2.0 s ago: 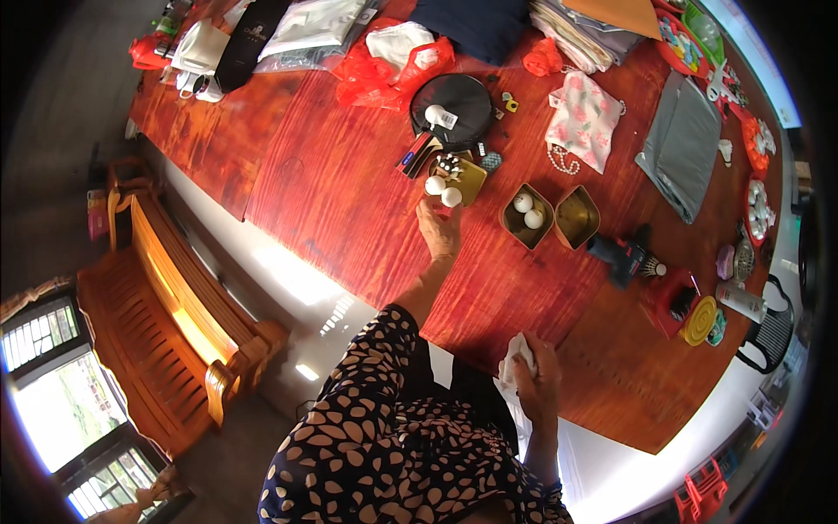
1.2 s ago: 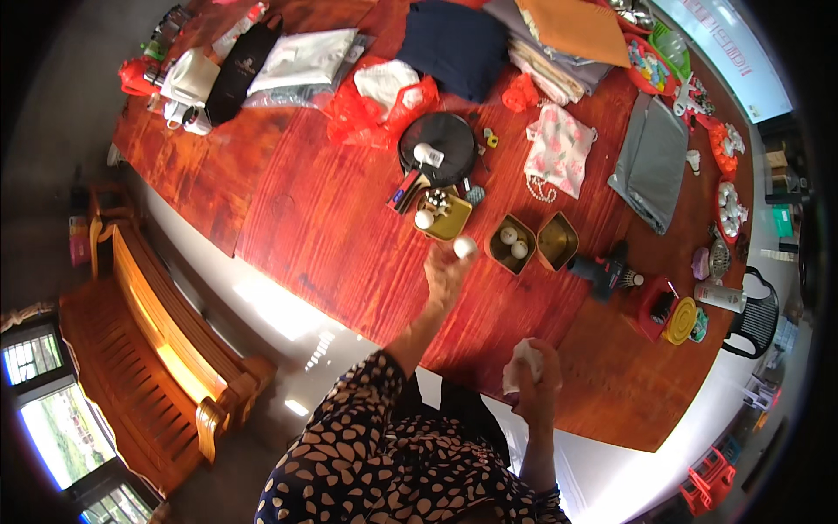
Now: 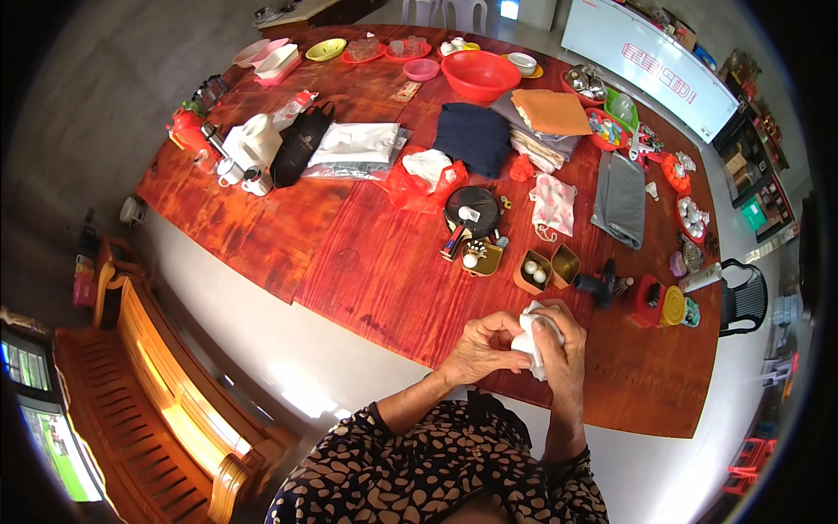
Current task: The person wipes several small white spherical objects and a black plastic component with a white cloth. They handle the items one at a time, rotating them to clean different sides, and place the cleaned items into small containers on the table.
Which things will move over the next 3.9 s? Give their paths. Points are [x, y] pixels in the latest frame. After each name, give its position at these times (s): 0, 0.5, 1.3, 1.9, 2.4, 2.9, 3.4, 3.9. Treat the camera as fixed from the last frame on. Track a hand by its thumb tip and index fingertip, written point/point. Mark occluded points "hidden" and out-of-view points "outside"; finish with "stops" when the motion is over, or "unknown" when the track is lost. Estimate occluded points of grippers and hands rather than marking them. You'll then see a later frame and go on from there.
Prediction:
white ping-pong ball: [522, 345] [493, 333] [499, 354] [500, 364] [495, 361] [494, 361] [486, 349] [485, 364]
white cloth: [540, 335] [516, 338] [521, 358] [520, 363] [519, 362] [520, 353] [526, 353] [513, 368]
left hand: [525, 355]/[525, 337] [489, 335]/[500, 329] [503, 368]/[502, 341] [502, 381]/[506, 346] [492, 377]/[496, 345] [486, 377]/[493, 340] [469, 356]/[490, 331] [487, 383]/[496, 339]
right hand: [534, 324]/[531, 316] [504, 340]/[510, 318] [510, 361]/[516, 341] [509, 366]/[515, 353] [509, 359]/[514, 342] [516, 347]/[517, 328] [527, 347]/[536, 328] [500, 368]/[506, 352]

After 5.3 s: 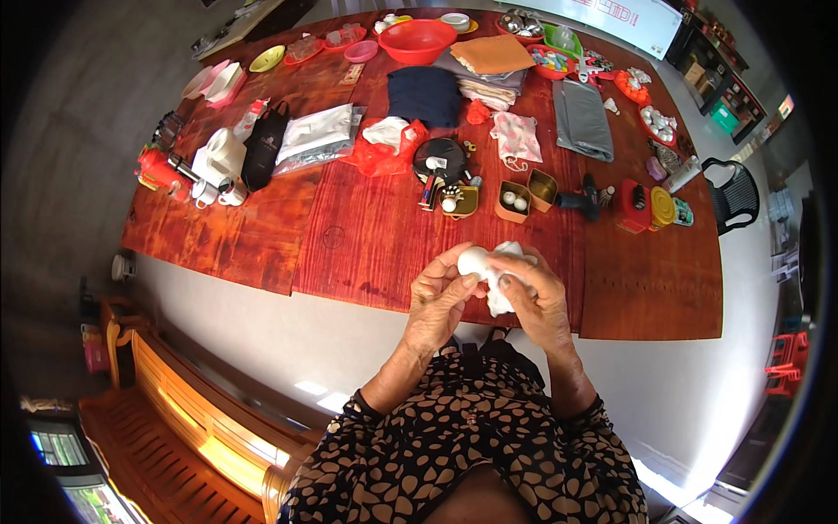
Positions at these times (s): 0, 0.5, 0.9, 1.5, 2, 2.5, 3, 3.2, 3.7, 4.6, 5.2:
white ping-pong ball: [473, 263] [487, 279] [494, 288] [500, 286] [514, 280] [519, 280] [502, 288] [499, 284] [496, 286] [497, 278] [498, 274]
white cloth: [505, 274] [524, 277] [515, 294] [524, 289] [548, 272] [551, 268] [536, 274] [531, 273] [527, 271] [496, 286] [526, 285]
left hand: [470, 278]/[471, 246] [500, 302]/[494, 258] [513, 307]/[488, 261] [515, 309]/[491, 266] [516, 299]/[512, 259] [514, 295]/[518, 259] [505, 304]/[507, 262] [505, 300]/[502, 260] [499, 301]/[496, 267] [469, 263]/[494, 258] [479, 266]/[501, 262]
right hand: [505, 277]/[496, 260] [509, 279]/[520, 245] [505, 295]/[513, 263] [511, 293]/[524, 263] [535, 278]/[551, 244] [543, 266]/[555, 236] [524, 277]/[535, 243] [516, 281]/[529, 246] [515, 273]/[528, 240] [485, 290]/[494, 271] [511, 287]/[516, 263]

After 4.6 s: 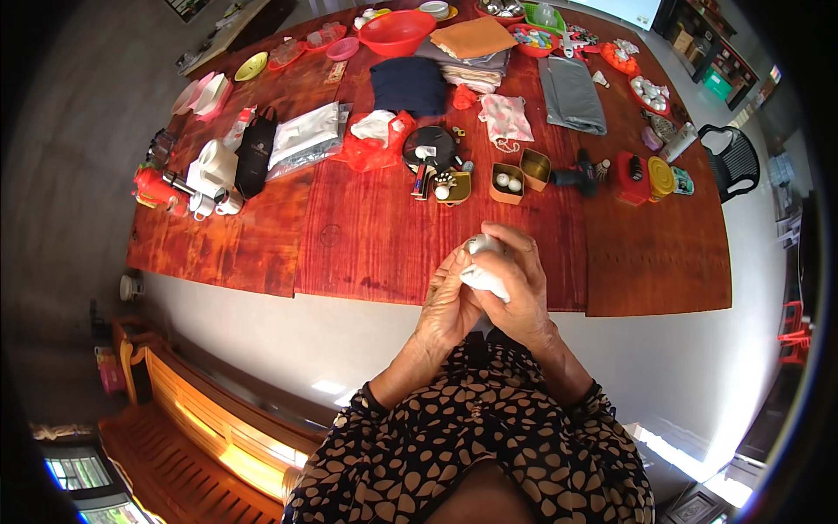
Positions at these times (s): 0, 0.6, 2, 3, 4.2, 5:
white ping-pong ball: [486, 262] [487, 257] [478, 260] [474, 263] [464, 264] [475, 257]
white cloth: [484, 270] [515, 266] [519, 258] [509, 257] [488, 257] [508, 242]
left hand: [455, 248]/[482, 241] [466, 250]/[490, 245] [475, 273]/[474, 244] [456, 263]/[480, 244] [479, 282]/[469, 245] [467, 269]/[474, 238]
right hand: [475, 275]/[479, 255] [500, 269]/[503, 244] [510, 260]/[515, 230] [494, 258]/[496, 230] [472, 264]/[476, 238] [503, 233]/[502, 217]

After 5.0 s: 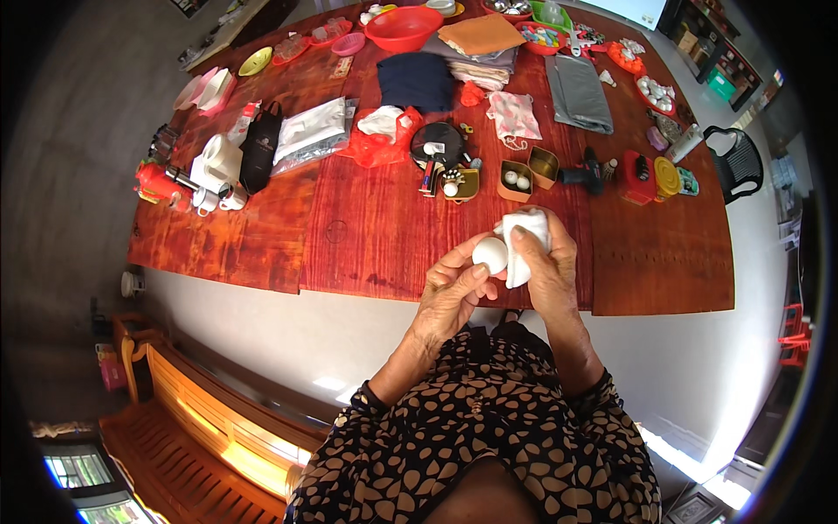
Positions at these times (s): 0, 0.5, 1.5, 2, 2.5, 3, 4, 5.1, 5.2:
white ping-pong ball: [490, 255] [495, 256] [487, 270] [487, 263] [486, 257] [477, 252] [463, 252] [494, 231] [497, 231]
white cloth: [524, 241] [525, 244] [509, 252] [497, 264] [527, 272] [530, 265] [499, 259] [553, 217] [551, 212]
left hand: [482, 267]/[489, 237] [481, 262]/[493, 236] [498, 292]/[487, 253] [470, 261]/[478, 246] [474, 260]/[488, 241] [465, 259]/[474, 234] [475, 268]/[455, 236] [489, 238]/[482, 214] [494, 238]/[488, 213]
right hand: [519, 231]/[517, 215] [513, 240]/[517, 219] [493, 252]/[493, 232] [488, 274]/[493, 237] [511, 273]/[520, 238] [515, 259]/[527, 231] [493, 267]/[481, 224] [549, 186]/[539, 178] [547, 181]/[540, 176]

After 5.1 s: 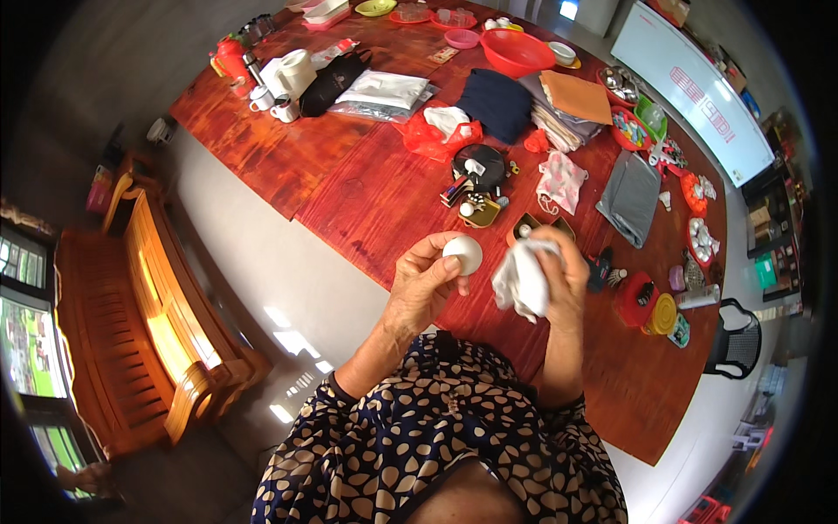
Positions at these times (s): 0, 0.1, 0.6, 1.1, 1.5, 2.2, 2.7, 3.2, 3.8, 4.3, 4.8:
white ping-pong ball: [461, 255] [463, 257] [462, 253] [451, 257] [443, 245] [463, 248] [437, 240] [418, 232] [426, 237] [440, 251] [449, 250]
white cloth: [522, 276] [526, 272] [494, 269] [483, 262] [467, 260] [481, 265] [454, 263] [446, 299] [464, 274] [456, 274] [483, 279]
left hand: [451, 258]/[461, 236] [456, 260]/[467, 238] [451, 250]/[467, 238] [438, 255]/[453, 239] [430, 241]/[452, 230] [442, 240]/[470, 230] [445, 257]/[443, 216] [413, 246]/[417, 214] [424, 246]/[426, 221] [444, 266]/[448, 237] [448, 268]/[452, 231]
right hand: [535, 249]/[531, 236] [537, 244]/[535, 236] [494, 273]/[514, 233] [511, 268]/[499, 233] [503, 282]/[526, 206] [480, 259]/[494, 223] [461, 253]/[457, 225] [455, 298]/[439, 267] [467, 263]/[469, 231] [459, 275]/[463, 240] [492, 264]/[498, 240]

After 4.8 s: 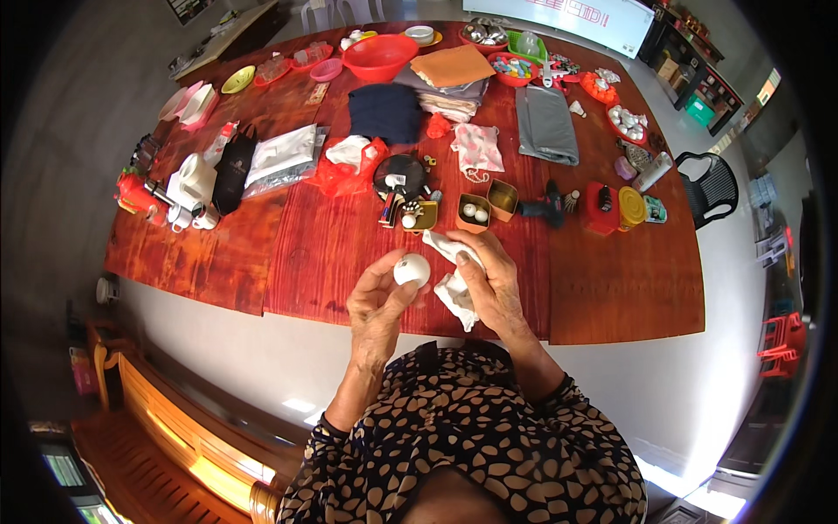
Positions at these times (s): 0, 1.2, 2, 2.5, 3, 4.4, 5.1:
white ping-pong ball: [411, 271] [389, 300] [383, 294] [384, 285] [414, 280] [468, 232] [472, 232]
white cloth: [456, 279] [402, 317] [405, 318] [408, 323] [433, 334] hidden [539, 306]
left hand: [419, 288]/[405, 253] [408, 313]/[370, 282] [394, 317]/[372, 279] [391, 305]/[368, 272] [421, 293]/[407, 268] [475, 234]/[463, 222] [415, 235]/[399, 223]
right hand: [455, 261]/[449, 238] [416, 312]/[392, 289] [408, 300]/[394, 271] [400, 294]/[390, 285] [430, 298]/[420, 300] [538, 324]/[532, 307] [543, 309]/[539, 306]

